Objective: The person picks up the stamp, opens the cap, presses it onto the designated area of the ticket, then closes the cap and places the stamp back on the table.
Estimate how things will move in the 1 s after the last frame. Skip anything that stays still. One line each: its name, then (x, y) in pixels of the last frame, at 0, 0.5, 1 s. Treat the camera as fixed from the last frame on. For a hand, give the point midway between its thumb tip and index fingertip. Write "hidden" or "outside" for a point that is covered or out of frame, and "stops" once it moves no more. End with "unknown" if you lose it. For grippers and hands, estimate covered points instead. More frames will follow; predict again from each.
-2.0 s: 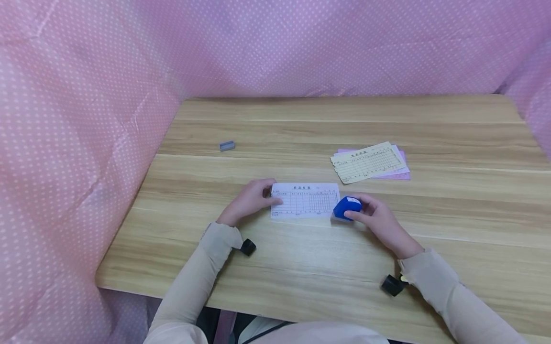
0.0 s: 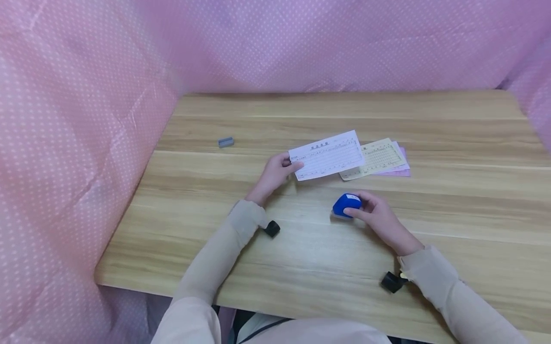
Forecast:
white paper ticket: (327, 156) (339, 149) (351, 146)
left hand: (301, 161) (313, 155) (325, 151)

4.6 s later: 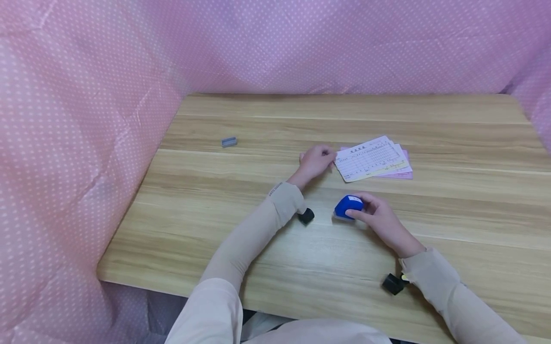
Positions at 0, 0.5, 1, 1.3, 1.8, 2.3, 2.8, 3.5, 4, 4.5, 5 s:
left hand: (336, 154) (330, 146) (315, 140) (302, 135) (268, 128) (241, 127) (230, 130) (228, 136) (222, 138) stops

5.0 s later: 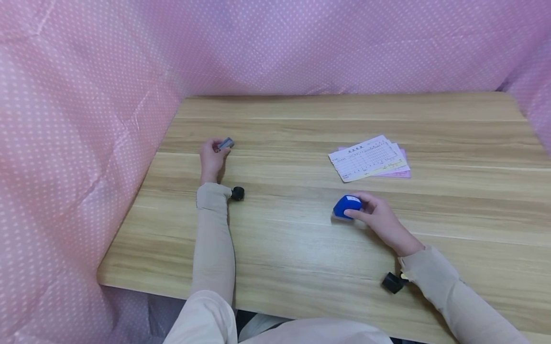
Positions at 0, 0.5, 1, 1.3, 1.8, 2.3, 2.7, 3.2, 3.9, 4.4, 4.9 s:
gray stamp cap: (226, 144) (224, 138) (229, 137) (235, 136) (244, 134) (264, 132) (286, 137) (301, 144) (317, 163) (319, 170) (321, 174)
left hand: (222, 143) (221, 137) (228, 136) (235, 136) (244, 135) (264, 133) (286, 138) (301, 146) (317, 163) (320, 171) (322, 175)

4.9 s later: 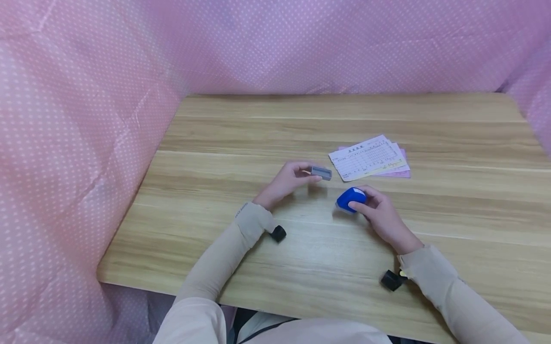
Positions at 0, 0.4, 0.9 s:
blue stamp: (351, 200) (352, 195) (349, 180)
right hand: (350, 195) (351, 189) (347, 176)

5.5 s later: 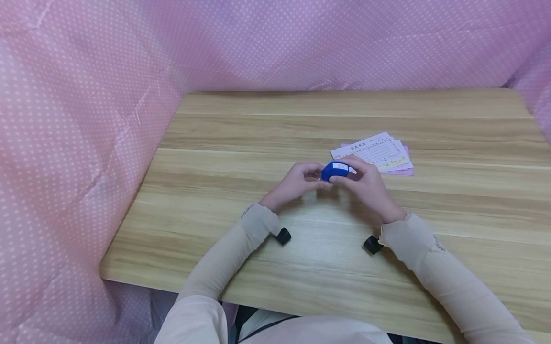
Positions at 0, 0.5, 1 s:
right hand: (330, 169) (331, 169) (340, 163)

